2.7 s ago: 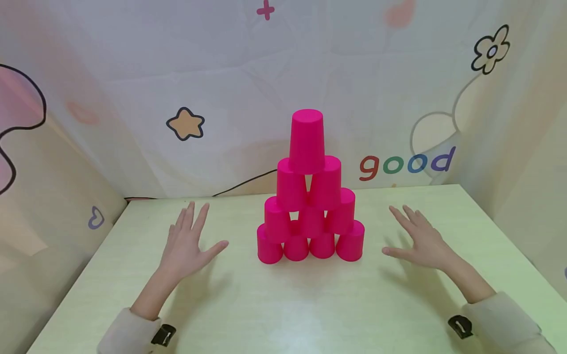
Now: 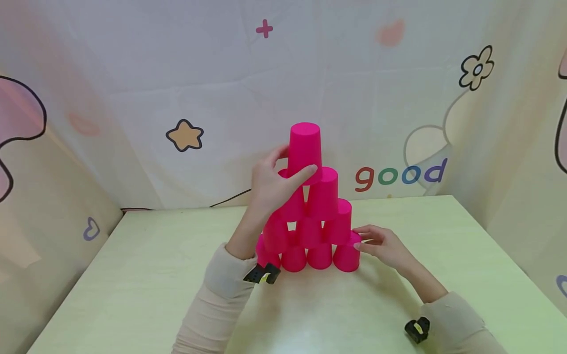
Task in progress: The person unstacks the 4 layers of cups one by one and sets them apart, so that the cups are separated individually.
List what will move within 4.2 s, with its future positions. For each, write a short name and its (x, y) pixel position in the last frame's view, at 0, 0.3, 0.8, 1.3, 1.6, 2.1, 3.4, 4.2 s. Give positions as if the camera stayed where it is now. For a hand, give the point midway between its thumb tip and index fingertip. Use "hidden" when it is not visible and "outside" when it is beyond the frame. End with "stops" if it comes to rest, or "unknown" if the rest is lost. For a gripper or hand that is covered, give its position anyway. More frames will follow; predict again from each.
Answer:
pink plastic cup: (305, 153) (304, 152) (278, 158) (247, 171) (231, 179) (215, 197) (209, 238) (212, 251)
left hand: (306, 158) (306, 158) (283, 164) (255, 174) (240, 182) (225, 198) (218, 235) (220, 246)

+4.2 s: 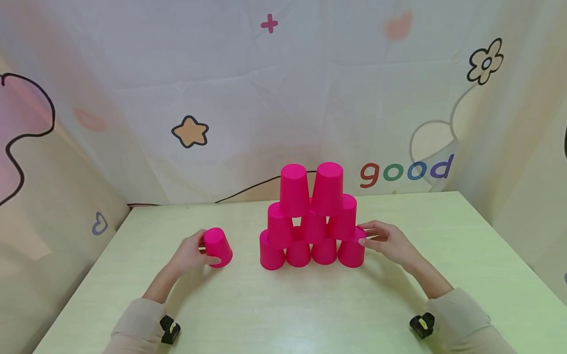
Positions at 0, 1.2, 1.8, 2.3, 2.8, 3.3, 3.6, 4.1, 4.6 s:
pink plastic cup: (294, 191) (294, 191) (294, 191) (294, 191) (294, 191) (295, 189) (290, 186) (273, 188) (247, 197)
left hand: (225, 241) (234, 218) (260, 205) (286, 197) (295, 193) (297, 193) (291, 191) (275, 190) (251, 200)

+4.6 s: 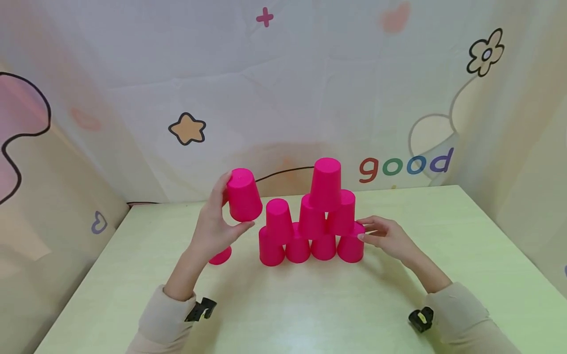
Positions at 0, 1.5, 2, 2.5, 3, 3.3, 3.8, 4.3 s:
pink plastic cup: (244, 195) (174, 230) (179, 242) (180, 251) stops
left hand: (249, 197) (184, 228) (189, 237) (188, 239) (192, 219) (209, 212) (238, 203) (274, 194)

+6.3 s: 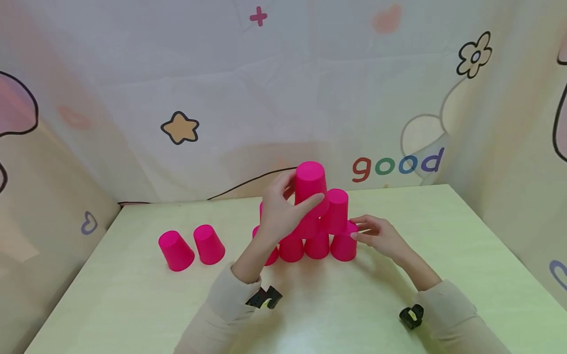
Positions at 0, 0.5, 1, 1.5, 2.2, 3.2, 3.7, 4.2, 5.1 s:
pink plastic cup: (311, 190) (284, 197) (249, 205) (209, 216) (170, 226) (150, 229) (140, 235) (127, 237) (143, 256)
left hand: (315, 181) (290, 190) (257, 198) (218, 208) (180, 216) (162, 219) (149, 227) (139, 227) (148, 238)

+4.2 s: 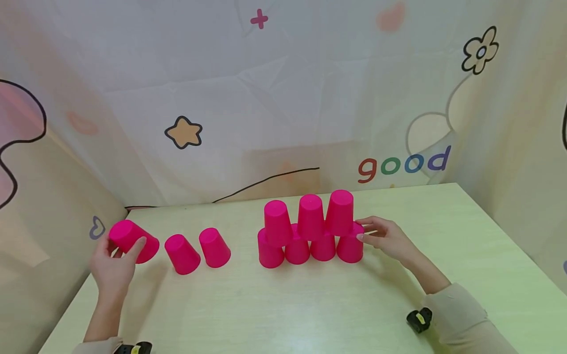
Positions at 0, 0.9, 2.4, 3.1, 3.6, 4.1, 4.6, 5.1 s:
pink plastic cup: (134, 241) (149, 259) stops
pink plastic cup: (277, 223) (277, 223) (277, 223) (277, 223) (277, 223) (277, 222) (268, 223) (247, 233)
left hand: (145, 230) (154, 242) (221, 222) (258, 209) (280, 205) (287, 206) (281, 208) (260, 216)

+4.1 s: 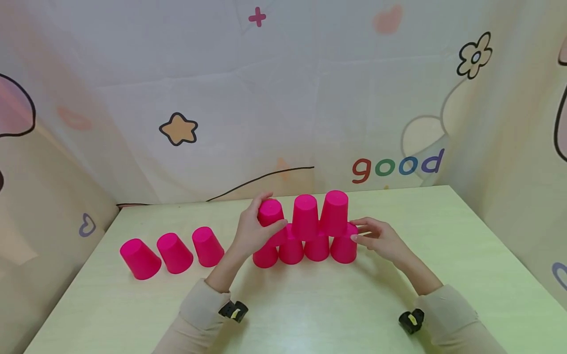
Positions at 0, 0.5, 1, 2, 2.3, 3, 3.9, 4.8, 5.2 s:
pink plastic cup: (273, 222) (265, 223) (244, 233) (202, 263) (198, 272) stops
left hand: (283, 206) (276, 208) (256, 216) (219, 243) (216, 252) (211, 252) (233, 230) (283, 211) (297, 206)

